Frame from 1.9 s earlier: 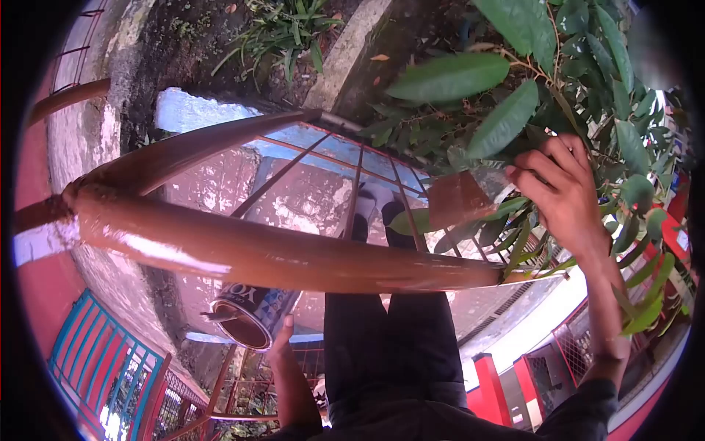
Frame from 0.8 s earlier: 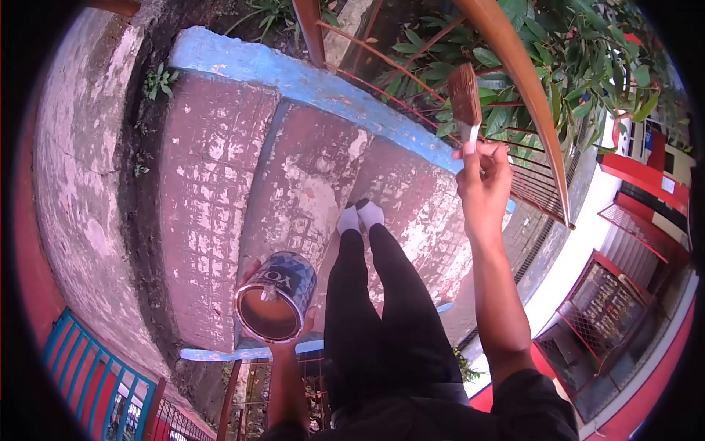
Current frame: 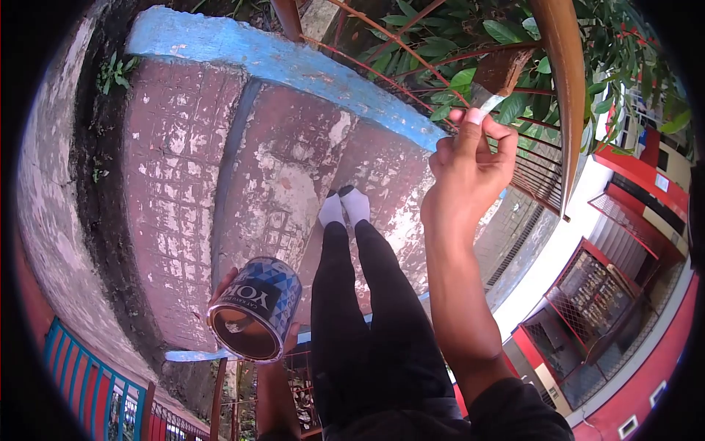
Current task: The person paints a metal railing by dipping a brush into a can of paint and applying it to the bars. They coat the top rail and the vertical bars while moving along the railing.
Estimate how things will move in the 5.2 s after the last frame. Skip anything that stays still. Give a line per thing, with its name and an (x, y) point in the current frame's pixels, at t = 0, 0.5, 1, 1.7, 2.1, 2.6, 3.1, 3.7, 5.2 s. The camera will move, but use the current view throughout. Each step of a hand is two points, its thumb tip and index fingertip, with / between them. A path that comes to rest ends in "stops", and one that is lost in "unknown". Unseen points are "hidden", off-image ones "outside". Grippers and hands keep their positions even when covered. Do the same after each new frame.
wide paintbrush with pale handle: (490, 93) (499, 95) (503, 111) (497, 99) (496, 101) (430, 86) (467, 103) (442, 90) (401, 86)
paint-covered stirring stick: (236, 324) (242, 322) (244, 325) (246, 321) (249, 320) (252, 316) (255, 318) (254, 314) hidden
left hand: (299, 324)/(217, 287) (302, 323)/(223, 283) (299, 322)/(221, 287) (305, 317)/(226, 281) (304, 315)/(225, 281) (303, 315)/(229, 280) (304, 312)/(227, 281) (299, 312)/(227, 282) (307, 316)/(235, 285)
right hand: (478, 111)/(480, 123) (494, 118)/(496, 124) (497, 134)/(498, 140) (490, 125)/(491, 130) (487, 121)/(487, 130) (425, 107)/(431, 117) (464, 123)/(464, 131) (429, 100)/(438, 113) (399, 107)/(408, 115)

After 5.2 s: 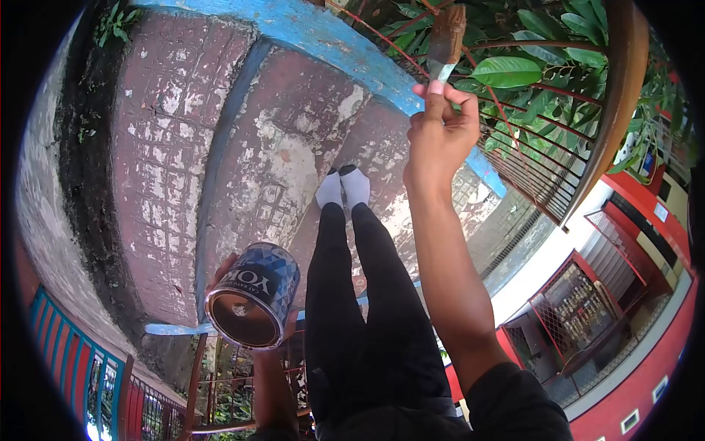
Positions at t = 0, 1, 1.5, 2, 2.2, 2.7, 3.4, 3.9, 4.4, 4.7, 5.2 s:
blue patterned paint can: (253, 297) (259, 289) (270, 289) (267, 292) (270, 291) (282, 292) (303, 305) (333, 391) outside outside outside
wide paintbrush with pale handle: (443, 60) (486, 91) (450, 74) (483, 103) (482, 98) (458, 91) (447, 128) (471, 194) (481, 329) (543, 379) (548, 389)
paint-covered stirring stick: hidden (255, 305) (266, 307) (271, 308) (275, 307) (285, 308) (308, 315) (361, 381) outside hidden hidden
left hand: (301, 313)/(218, 270) (307, 302)/(228, 263) (318, 300)/(237, 262) (315, 303)/(234, 266) (315, 303)/(236, 267) (330, 304)/(248, 264) (348, 316)/(267, 280) (379, 396)/(286, 375) outside unknown
right hand: (437, 82)/(445, 94) (479, 101)/(479, 112) (446, 91)/(449, 98) (481, 114)/(483, 123) (479, 103)/(480, 112) (457, 112)/(458, 120) (447, 152)/(448, 156) (464, 224)/(473, 221) (488, 346)/(493, 328) (530, 392)/(545, 378) (557, 393)/(558, 380)

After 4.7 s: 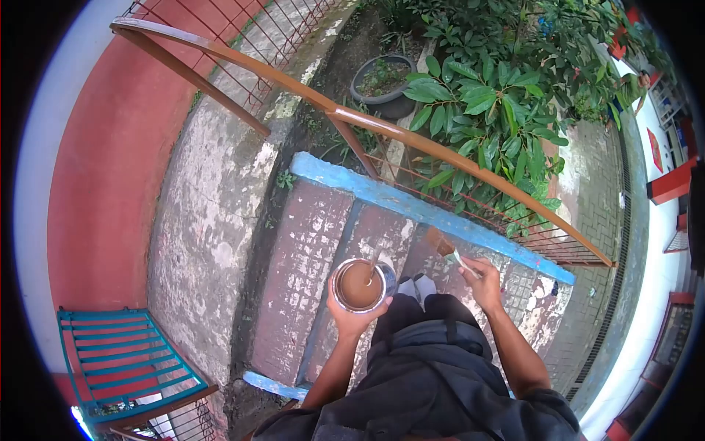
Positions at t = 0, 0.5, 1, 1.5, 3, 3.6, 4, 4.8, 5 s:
blue patterned paint can: (365, 284) (349, 310) (314, 343) (313, 357) (378, 328) (422, 259) (418, 236) (407, 233) (406, 236)
wide paintbrush with pale handle: (451, 252) (483, 276) (440, 318) (381, 379) (484, 312) (459, 259) (440, 214) (434, 203) (435, 194)
paint-covered stirring stick: (372, 267) (354, 288) (322, 329) (325, 349) (388, 316) (431, 247) (423, 222) (402, 214) (401, 217)
left hand: (389, 298)/(352, 268) (374, 322)/(338, 296) (336, 358)/(306, 329) (331, 372)/(300, 341) (400, 341)/(368, 314) (440, 266)/(415, 246) (433, 242)/(409, 229) (419, 238)/(399, 225) (418, 240)/(399, 227)
right hand: (461, 272)/(463, 260) (500, 281)/(502, 278) (471, 336)/(465, 330) (425, 396)/(421, 394) (504, 328)/(501, 320) (459, 273)/(458, 270) (441, 221)/(440, 225) (433, 211)/(429, 212) (432, 204)/(430, 206)

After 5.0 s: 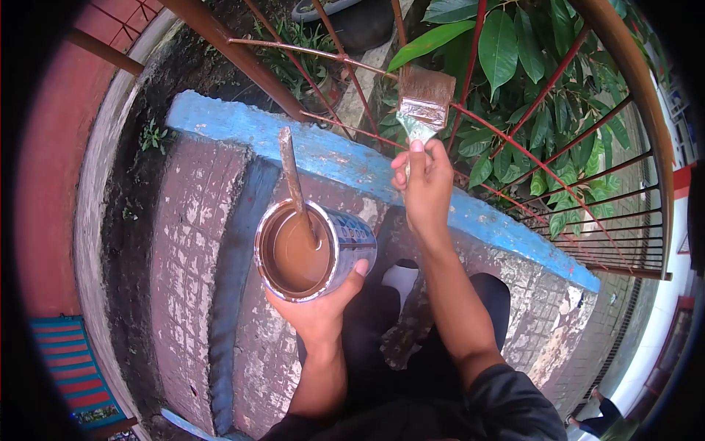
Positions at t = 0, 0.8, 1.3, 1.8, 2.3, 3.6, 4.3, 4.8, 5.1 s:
blue patterned paint can: (314, 249) (311, 268) (313, 267) (313, 268) (312, 270) (309, 264) (300, 267) stops
wide paintbrush with pale handle: (422, 117) (434, 137) (419, 160) (430, 133) (422, 187) (424, 86) (430, 89) (438, 100) (407, 134)
paint-covered stirring stick: (294, 182) (292, 200) (299, 197) (307, 198) (311, 202) (321, 197) (308, 199) stops
left hand: (359, 265)/(288, 218) (364, 279)/(290, 236) (367, 282)/(292, 238) (370, 284)/(297, 238) (370, 287)/(300, 240) (361, 283)/(291, 241) (353, 285)/(287, 245) (347, 279)/(280, 240) (347, 281)/(274, 240)
right hand: (414, 146)/(405, 152) (433, 157)/(418, 158) (418, 174)/(408, 177) (430, 155)/(417, 159) (419, 206)/(416, 203) (459, 97)/(469, 86) (462, 83)/(466, 74) (478, 89)/(479, 81) (453, 141)/(453, 134)

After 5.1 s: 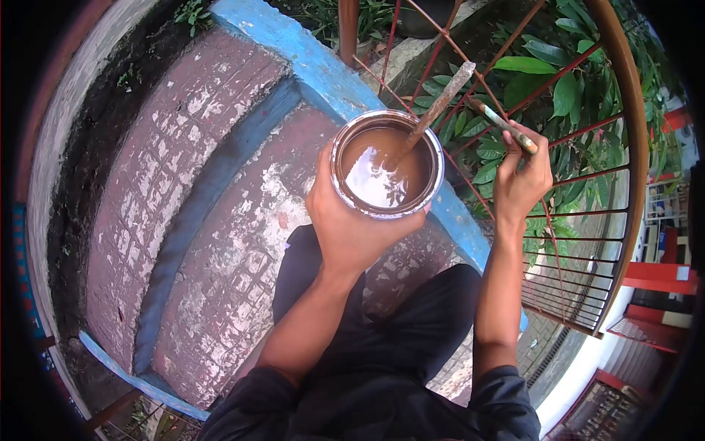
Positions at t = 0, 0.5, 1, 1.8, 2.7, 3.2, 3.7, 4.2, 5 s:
blue patterned paint can: (386, 166) (388, 168) (399, 167) (441, 174) (457, 179) (458, 177) (451, 180) (454, 180) (458, 179)
wide paintbrush with pale handle: (487, 112) (502, 99) (506, 132) (517, 151) (544, 153) (511, 168) (550, 167) (521, 172) (539, 170)
paint-covered stirring stick: (434, 111) (435, 115) (440, 116) (467, 124) (483, 133) (483, 132) (478, 131) (481, 132) (485, 134)
left hand: (424, 199)/(366, 136) (426, 203)/(371, 139) (439, 206)/(398, 139) (464, 211)/(439, 140) (479, 216)/(456, 143) (479, 215)/(457, 144) (472, 217)/(449, 142) unknown
right hand: (516, 134)/(521, 128) (512, 126)/(517, 119) (506, 165)/(515, 150) (484, 186)/(498, 171) (523, 185)/(535, 171) (492, 200)/(501, 188) (537, 198)/(546, 182) (496, 210)/(507, 195) (509, 198)/(524, 191)

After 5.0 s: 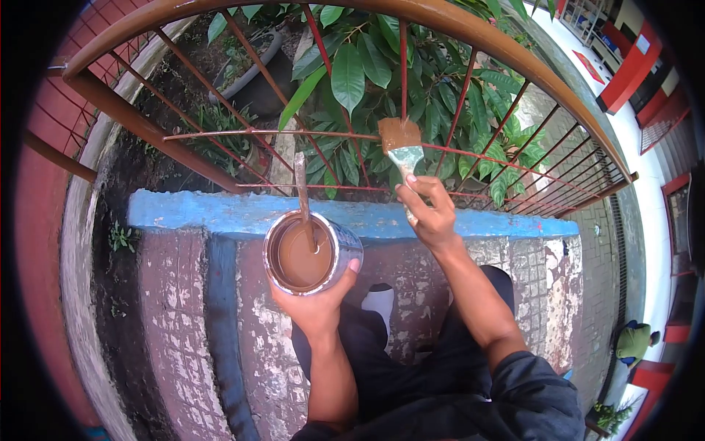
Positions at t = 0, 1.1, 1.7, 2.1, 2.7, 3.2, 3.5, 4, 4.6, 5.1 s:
blue patterned paint can: (312, 254) (314, 253) (323, 251) (323, 253) (323, 249) (327, 251) stops
wide paintbrush with pale handle: (404, 152) (434, 142) (422, 180) (437, 155) (430, 176) (448, 159) (458, 152) (442, 191) (478, 153) (459, 158)
left hand: (354, 260)/(293, 231) (357, 261)/(294, 229) (363, 262)/(298, 226) (364, 262)/(304, 227) (360, 262)/(300, 223) (365, 262)/(306, 221) (364, 261)/(305, 225) (368, 262)/(308, 226) (349, 258)/(300, 229) (350, 261)/(302, 230)
right hand: (404, 199)/(402, 186) (446, 180)/(439, 167) (440, 208)/(429, 199) (466, 176)/(451, 167) (433, 218)/(430, 212) (473, 182)/(465, 177) (461, 194)/(463, 184) (451, 219)/(446, 211) (485, 185)/(480, 177) (452, 198)/(456, 186)

